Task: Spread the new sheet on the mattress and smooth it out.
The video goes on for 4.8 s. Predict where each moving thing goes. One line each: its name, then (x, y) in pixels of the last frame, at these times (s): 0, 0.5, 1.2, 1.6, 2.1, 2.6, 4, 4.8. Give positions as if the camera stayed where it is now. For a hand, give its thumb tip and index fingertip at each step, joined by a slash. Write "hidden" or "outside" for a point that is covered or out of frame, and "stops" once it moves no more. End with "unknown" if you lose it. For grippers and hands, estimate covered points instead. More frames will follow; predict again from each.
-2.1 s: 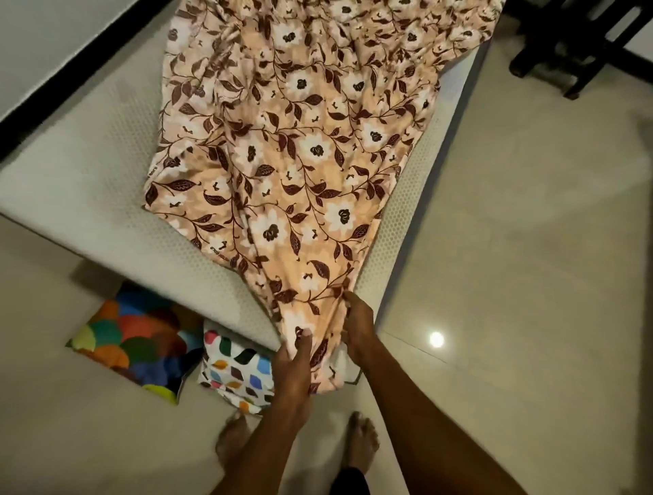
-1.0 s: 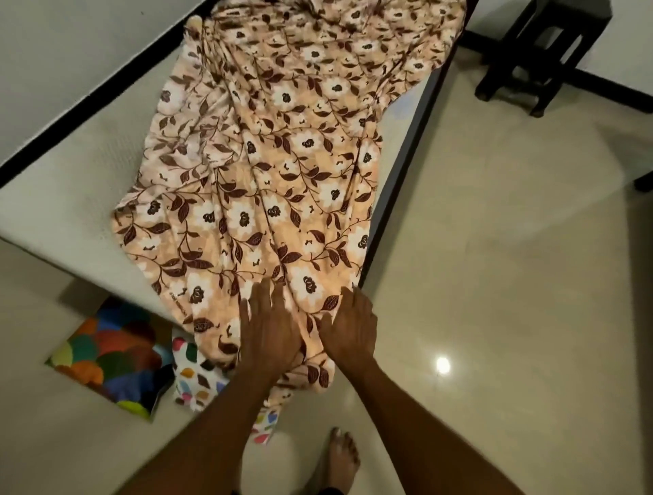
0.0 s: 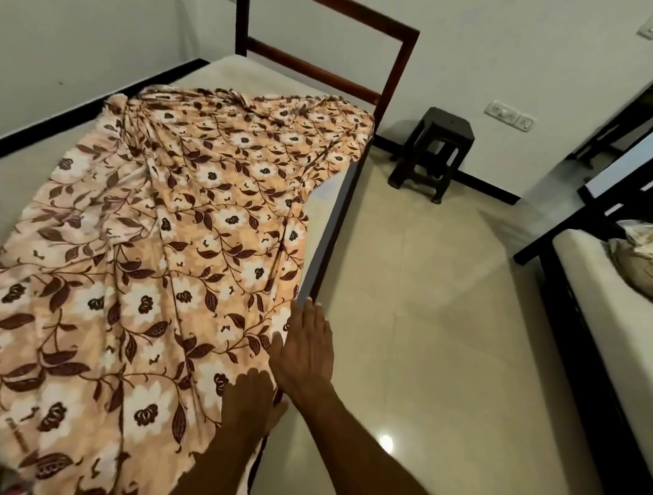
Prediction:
peach floral bed sheet: (179, 250) (184, 255) (180, 257) (177, 278) (194, 259) (190, 255) (198, 258) (165, 330)
left hand: (278, 455)/(257, 422) (278, 427)/(272, 424) (252, 408)/(249, 404) (253, 378)/(258, 351) (260, 370)/(264, 366) (254, 375)/(256, 372) (257, 418)/(249, 408) (237, 485)/(232, 481)
right hand: (277, 328)/(297, 297) (282, 325)/(300, 297) (284, 370)/(289, 368) (290, 343)/(295, 341) (291, 363)/(292, 372) (294, 370)/(292, 373) (295, 419)/(287, 415) (288, 472)/(287, 473)

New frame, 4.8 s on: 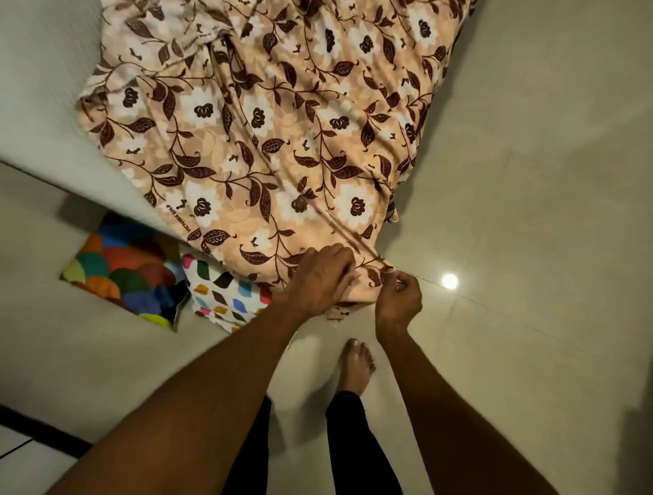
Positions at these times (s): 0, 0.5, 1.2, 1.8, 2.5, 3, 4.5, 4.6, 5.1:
peach floral bed sheet: (276, 128) (274, 129) (280, 142) (269, 161) (272, 166) (274, 175) (274, 179) (273, 178) (279, 169)
left hand: (353, 275)/(349, 271) (296, 265)/(283, 266) (277, 306)/(277, 305) (286, 286)/(309, 282) (303, 297)/(311, 294) (303, 300)/(309, 296) (286, 284)/(304, 279) (297, 293)/(319, 297) unknown
right hand: (392, 274)/(391, 275) (349, 295)/(345, 297) (352, 310)/(346, 314) (357, 298)/(354, 297) (371, 258)/(363, 265) (395, 256)/(392, 261) (363, 255)/(339, 249) (361, 255)/(340, 248) unknown

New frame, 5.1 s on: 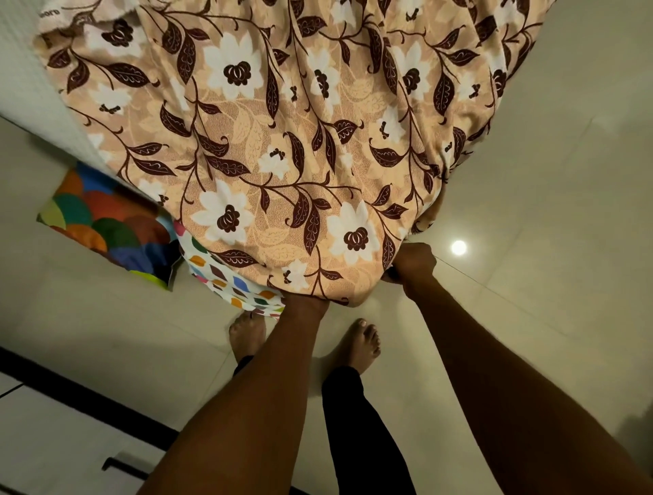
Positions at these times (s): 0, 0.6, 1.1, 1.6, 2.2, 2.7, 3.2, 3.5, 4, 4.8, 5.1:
peach floral bed sheet: (301, 113) (312, 98) outside outside outside outside outside outside outside outside outside

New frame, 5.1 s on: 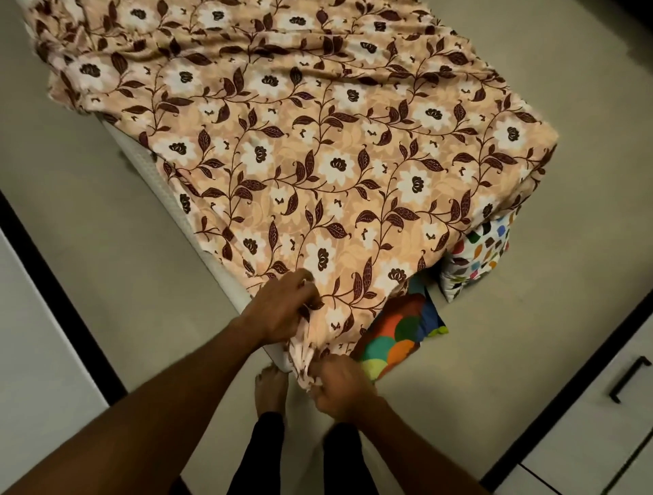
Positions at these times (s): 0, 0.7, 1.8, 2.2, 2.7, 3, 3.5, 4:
peach floral bed sheet: (306, 138) (303, 147) (305, 146) (318, 127) (318, 127) (318, 127) (328, 162) (344, 164)
left hand: (299, 319)/(310, 303) (290, 327)/(280, 325) (267, 355)/(258, 370) (317, 298)/(309, 303) (374, 245)/(365, 213) (373, 265)/(361, 246) (406, 279)/(396, 263) (422, 278)/(415, 269)
right hand: (311, 384)/(315, 378) (345, 313)/(345, 327) (391, 319)/(390, 328) (361, 296)/(374, 287) (404, 239)/(429, 217) (435, 246)/(462, 225) (440, 246)/(441, 238) (475, 240)/(469, 243)

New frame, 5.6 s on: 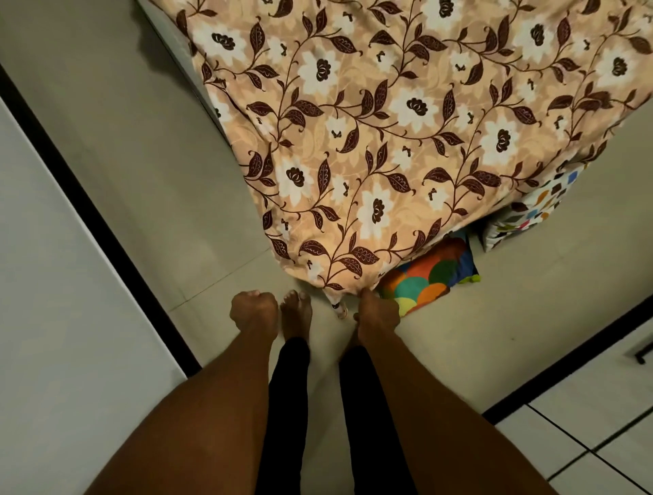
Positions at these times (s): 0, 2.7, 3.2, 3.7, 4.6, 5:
peach floral bed sheet: (393, 112) hidden hidden (388, 105) (384, 22) (384, 22)

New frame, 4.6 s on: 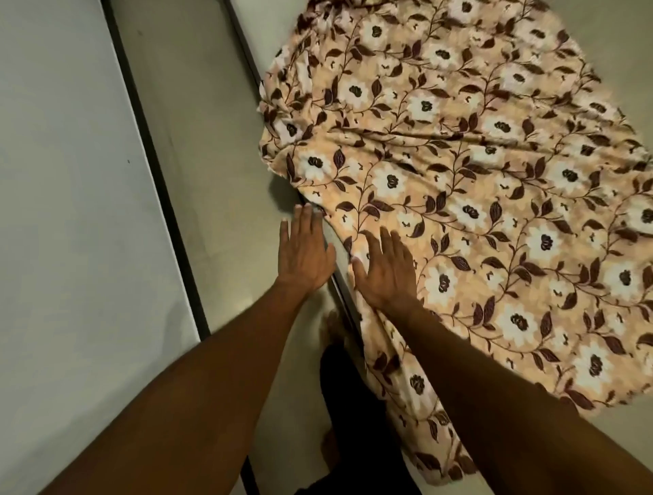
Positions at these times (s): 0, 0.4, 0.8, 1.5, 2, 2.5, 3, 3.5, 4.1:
peach floral bed sheet: (474, 199) (474, 199) (474, 199) (474, 199) (474, 199) outside outside outside outside
left hand: (333, 241)/(315, 208) (305, 139)/(290, 116) (259, 35)/(251, 12) outside outside outside outside outside outside
right hand: (356, 254)/(374, 229) (327, 128)/(346, 110) (282, 35)/(307, 30) outside outside outside outside outside outside

